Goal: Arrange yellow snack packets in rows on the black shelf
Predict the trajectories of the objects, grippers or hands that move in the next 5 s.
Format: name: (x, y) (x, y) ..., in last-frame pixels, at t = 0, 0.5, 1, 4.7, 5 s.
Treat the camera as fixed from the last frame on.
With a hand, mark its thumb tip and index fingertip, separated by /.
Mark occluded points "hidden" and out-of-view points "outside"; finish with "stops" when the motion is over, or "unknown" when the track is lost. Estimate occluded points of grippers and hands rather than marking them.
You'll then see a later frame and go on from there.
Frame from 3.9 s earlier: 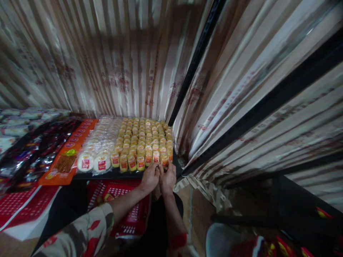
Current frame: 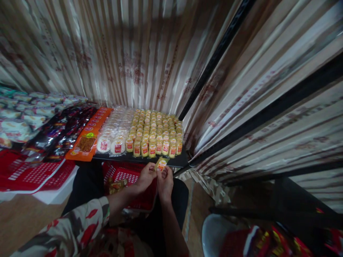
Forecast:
yellow snack packet: (161, 166) (162, 153) (160, 151) stops
yellow snack packet: hidden hidden hidden (143, 174) (155, 172)
left hand: (158, 172)/(158, 168) (156, 165)/(159, 157) (155, 165)/(160, 158) (143, 176)/(142, 176) (153, 177)/(153, 175)
right hand: (160, 169)/(163, 166) (162, 159)/(165, 155) (162, 158)/(163, 156) (143, 181)/(144, 175) (154, 180)/(158, 173)

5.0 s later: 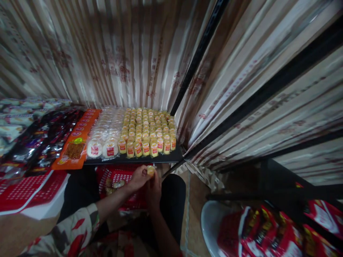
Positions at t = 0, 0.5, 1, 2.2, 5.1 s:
yellow snack packet: (151, 171) (165, 157) (163, 149) stops
left hand: (150, 175)/(150, 174) (160, 162)/(162, 156) (154, 160)/(157, 153) (151, 160)/(156, 155) (122, 186)/(126, 182)
right hand: (150, 179)/(154, 171) (163, 164)/(169, 156) (161, 154)/(167, 150) (162, 152)/(162, 152) unknown

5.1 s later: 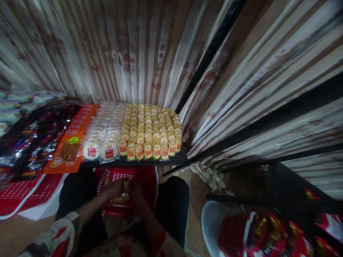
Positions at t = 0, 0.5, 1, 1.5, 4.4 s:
yellow snack packet: (126, 187) (152, 177) (174, 169) (177, 167) (185, 115)
left hand: (122, 189)/(126, 184) (154, 183)/(151, 182) (173, 174)/(174, 168) (174, 170)/(175, 162) (179, 122)/(178, 121)

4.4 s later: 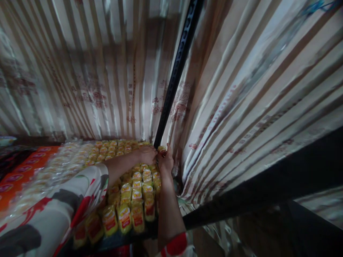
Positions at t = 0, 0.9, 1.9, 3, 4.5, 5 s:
left hand: (155, 160)/(154, 159) (155, 153)/(157, 149) (155, 153)/(158, 149) (157, 153)/(156, 151) unknown
right hand: (161, 154)/(168, 145) (157, 153)/(159, 150) unknown

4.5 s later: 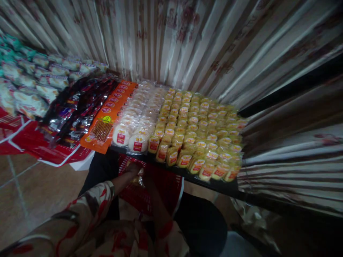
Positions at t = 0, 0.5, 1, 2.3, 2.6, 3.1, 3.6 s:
yellow snack packet: hidden hidden hidden (162, 205) (181, 195) (219, 191) (284, 152)

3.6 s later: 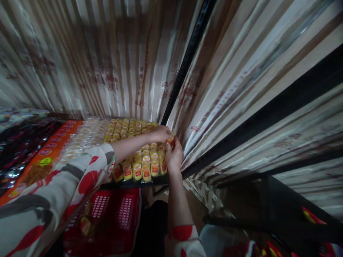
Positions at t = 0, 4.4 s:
yellow snack packet: (86, 226) (120, 203)
left hand: (171, 137)/(169, 139) (122, 204)/(128, 195)

